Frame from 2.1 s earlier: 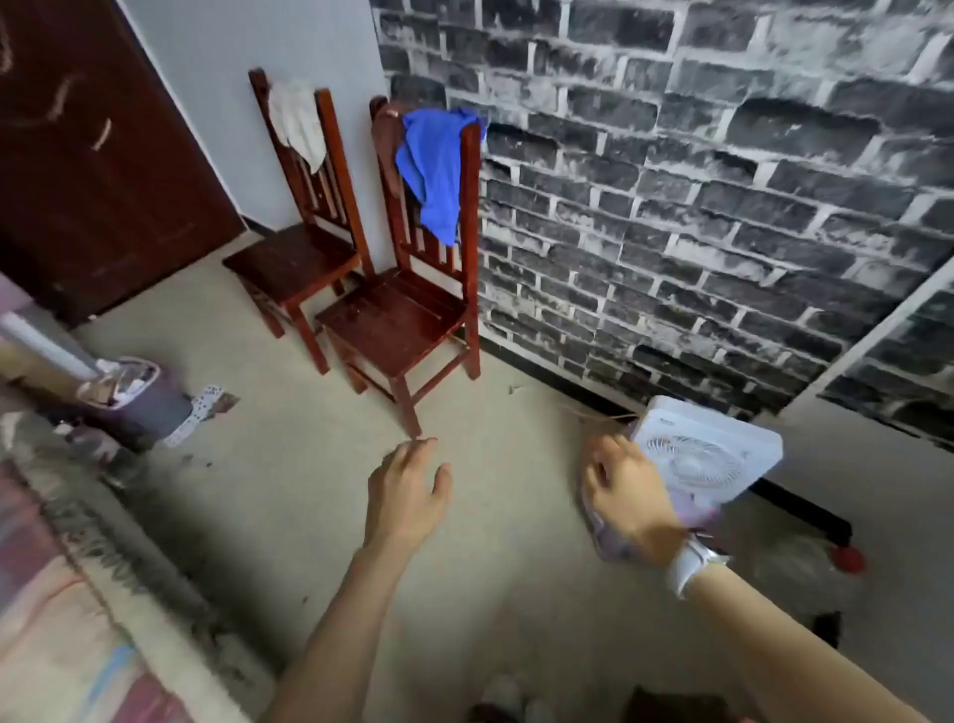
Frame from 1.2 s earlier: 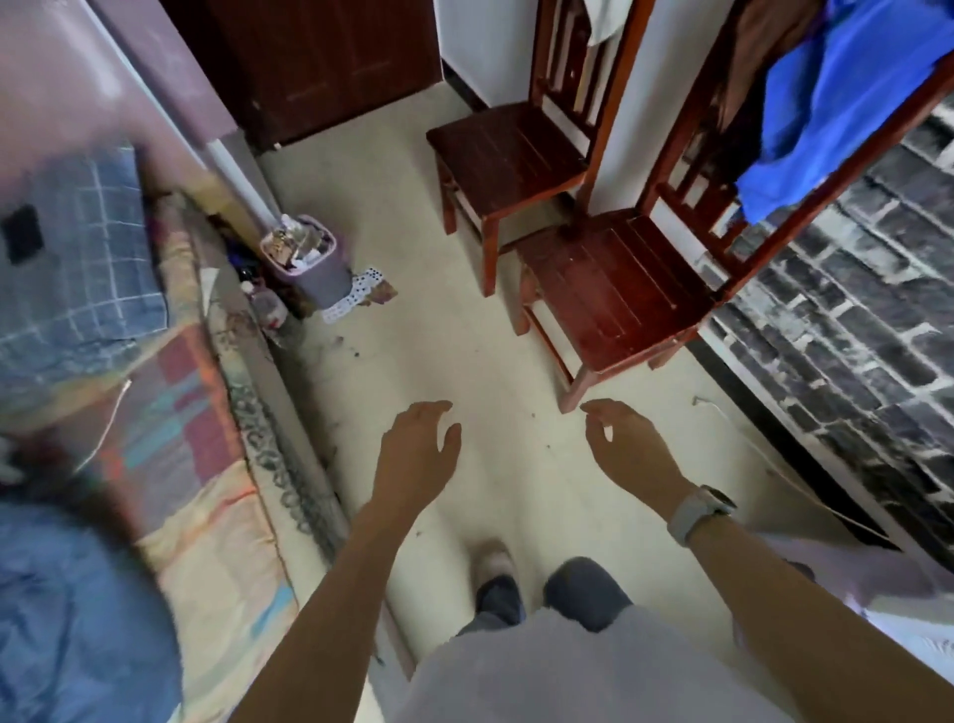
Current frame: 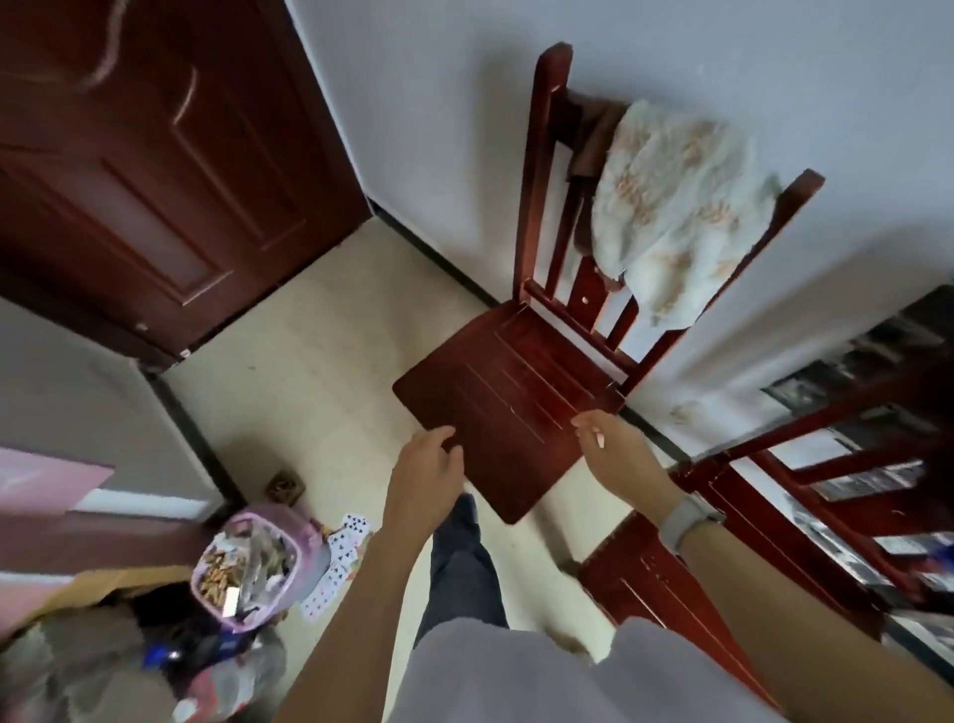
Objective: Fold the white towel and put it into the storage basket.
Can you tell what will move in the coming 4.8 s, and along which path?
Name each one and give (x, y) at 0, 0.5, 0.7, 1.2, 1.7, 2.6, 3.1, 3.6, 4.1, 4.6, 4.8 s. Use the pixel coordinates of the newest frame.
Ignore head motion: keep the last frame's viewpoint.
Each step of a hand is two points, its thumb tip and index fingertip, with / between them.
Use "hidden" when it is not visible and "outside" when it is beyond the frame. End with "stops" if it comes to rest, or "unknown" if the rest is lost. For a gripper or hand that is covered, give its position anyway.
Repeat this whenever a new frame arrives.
white towel with orange leaf pattern: (678, 209) (678, 209) (666, 228) (725, 81) (554, 399) (602, 467) (542, 358) (497, 345) (522, 418) (557, 427) (538, 431)
left hand: (455, 446)/(454, 427) (596, 172)/(600, 144) (630, 172)/(640, 144) outside (586, 245)/(590, 258) (626, 369)/(643, 361) (581, 288)/(601, 270) (466, 200)/(492, 205) (494, 282)/(521, 275) (519, 285)/(534, 293) (515, 330)/(537, 310)
right hand: (584, 426)/(570, 418) (704, 163)/(732, 156) (720, 155)/(748, 161) outside (565, 416)/(577, 404) (639, 412)/(665, 412) (571, 413)/(611, 406) (554, 360)/(564, 368) (560, 469)/(553, 484) (652, 499)/(644, 490) (628, 492)/(620, 480)

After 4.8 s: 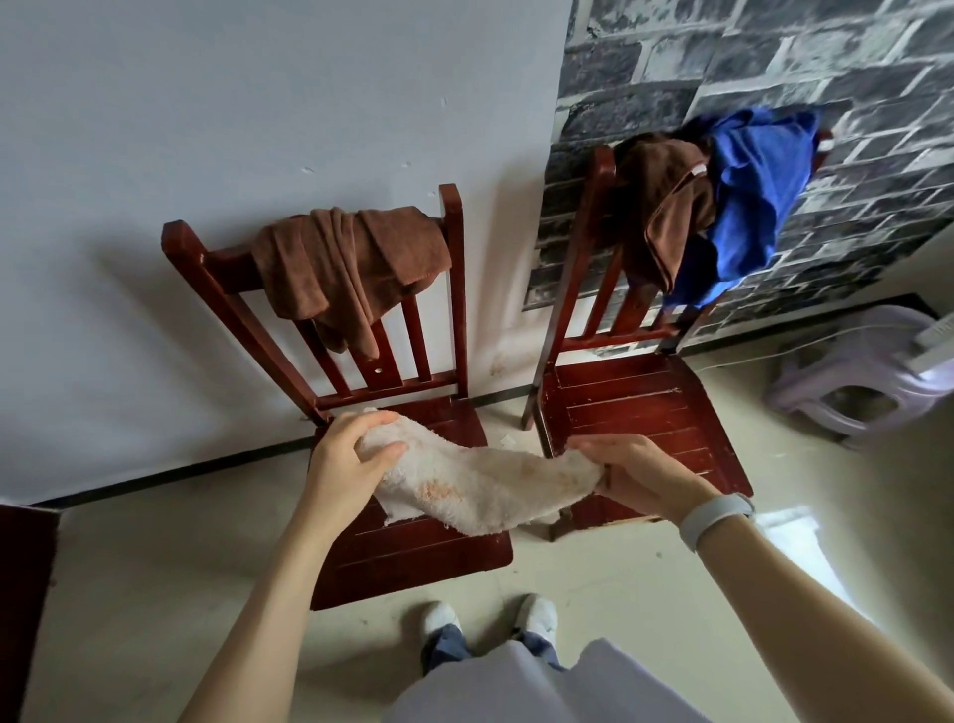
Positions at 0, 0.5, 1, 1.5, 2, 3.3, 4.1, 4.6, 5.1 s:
white towel with orange leaf pattern: (477, 480) (455, 524) (402, 526) (391, 464) (399, 470) (399, 461) (399, 460) (399, 461) (391, 456)
left hand: (401, 440)/(398, 411) (346, 520)/(347, 515) (313, 494)/(310, 509) (332, 443)/(323, 438) (343, 550)/(335, 554) (342, 538)/(341, 540) (344, 544)/(345, 543) (336, 546)/(335, 541) (317, 519)/(319, 514)
right hand: (575, 444)/(560, 444) (560, 522)/(565, 516) (500, 460)/(499, 462) (464, 421)/(468, 402) (475, 519)/(488, 521) (485, 493)/(491, 496) (488, 497)/(487, 500) (492, 505)/(489, 501) (484, 489)/(480, 484)

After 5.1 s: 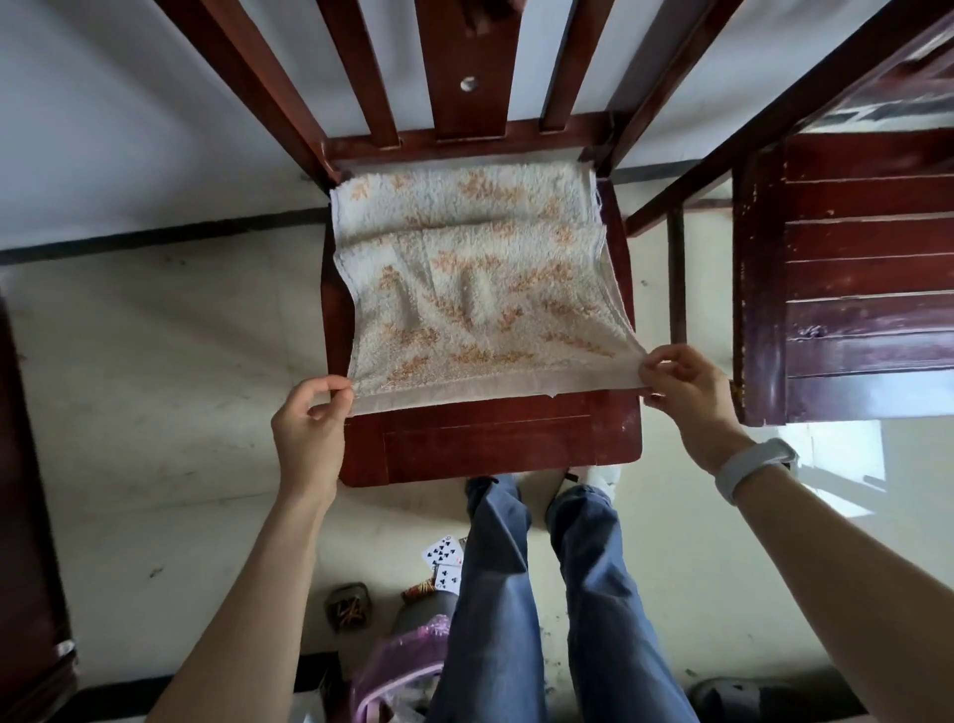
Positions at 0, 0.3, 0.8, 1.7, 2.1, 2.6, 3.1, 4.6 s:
white towel with orange leaf pattern: (480, 291) (497, 284) (645, 386) (606, 562) (479, 383) (473, 335) (483, 382) (485, 383)
left hand: (348, 387)/(351, 380) (293, 322)/(284, 291) (318, 415)/(311, 347) (268, 546)/(285, 522) (296, 273)/(305, 273) (303, 224)/(305, 215) (348, 412)/(348, 410) (365, 427)/(360, 437)
right hand: (640, 369)/(645, 365) (712, 309)/(699, 279) outside (903, 453)/(889, 454) (646, 248)/(639, 244) (632, 198)/(626, 193) (628, 392)/(636, 396) (599, 400)/(601, 412)

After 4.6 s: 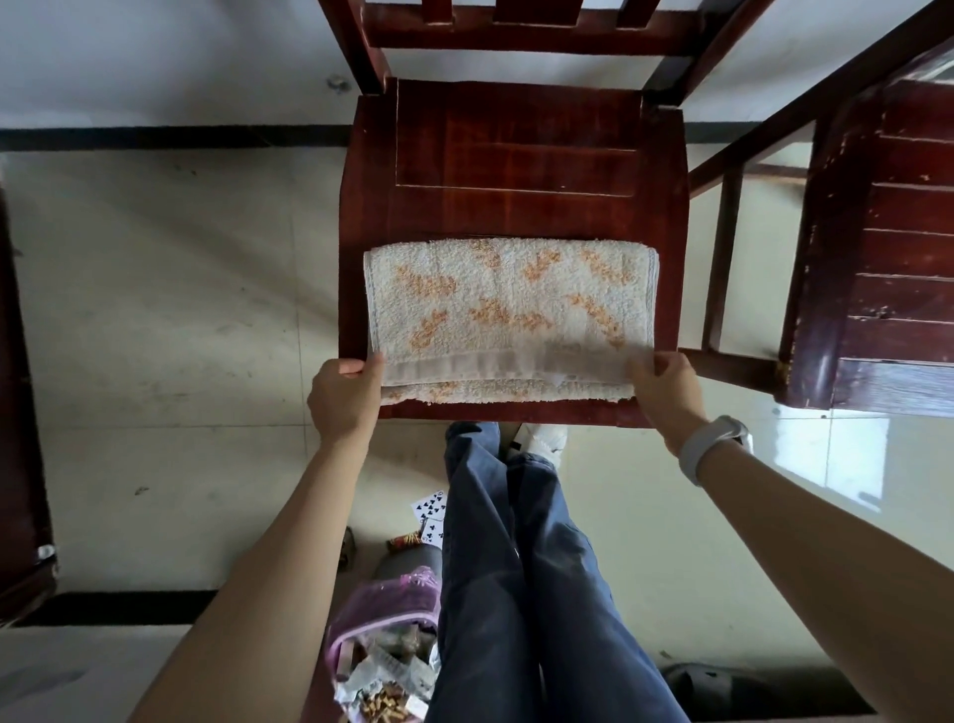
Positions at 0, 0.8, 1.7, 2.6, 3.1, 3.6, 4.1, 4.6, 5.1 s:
white towel with orange leaf pattern: (511, 321) (511, 320) (511, 317) (507, 335) (504, 333) (508, 334) (507, 336) (477, 332) (427, 340)
left hand: (374, 350)/(367, 363) (365, 389)/(363, 390) (376, 344)/(378, 345) (378, 395)/(356, 376) (480, 322)/(478, 270) (472, 327)/(429, 270) (464, 347)/(448, 301) (424, 331)/(434, 317) (391, 354)/(397, 375)
right hand: (635, 355)/(633, 369) (650, 388)/(647, 380) (653, 340)/(654, 340) (651, 391)/(651, 376) (518, 309)/(513, 269) (595, 315)/(609, 268) (637, 316)/(635, 342) (547, 290)/(552, 279) (430, 254)/(427, 234)

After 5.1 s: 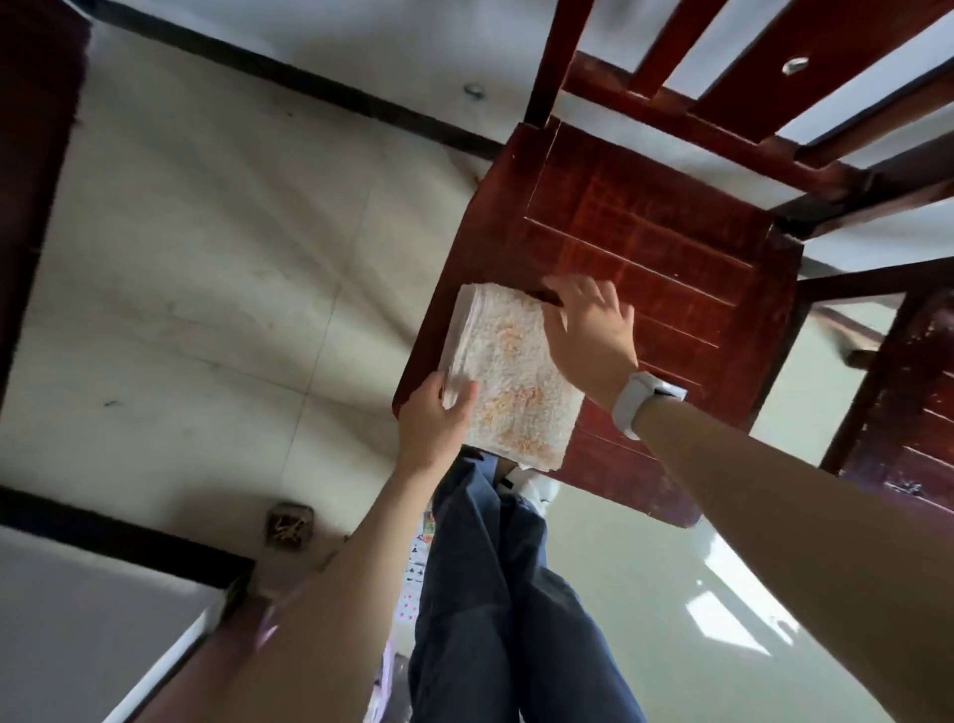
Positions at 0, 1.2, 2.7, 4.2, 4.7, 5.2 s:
white towel with orange leaf pattern: (511, 377) (512, 375) (730, 470) outside outside outside
left hand: (471, 379)/(466, 399) (507, 358)/(494, 309) (711, 407)/(687, 356) outside outside outside
right hand: (549, 300)/(546, 277) (533, 366)/(531, 318) (836, 483)/(817, 458) outside outside outside

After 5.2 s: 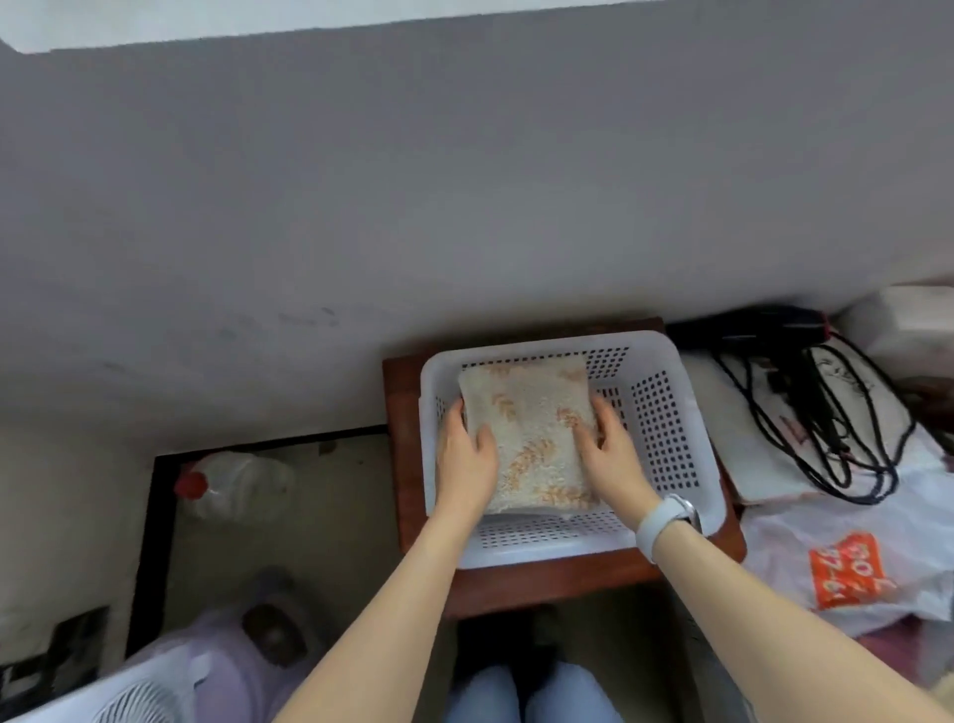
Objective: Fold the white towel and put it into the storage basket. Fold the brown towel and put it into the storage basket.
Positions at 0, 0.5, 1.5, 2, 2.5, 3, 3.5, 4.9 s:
white towel with orange leaf pattern: (532, 434) (518, 446) (552, 558) hidden hidden hidden hidden hidden
left hand: (483, 420)/(463, 388) (506, 431)/(487, 393) (168, 720)/(150, 669) unknown
right hand: (573, 419)/(580, 383) (539, 451)/(535, 412) (286, 592)/(264, 580) unknown

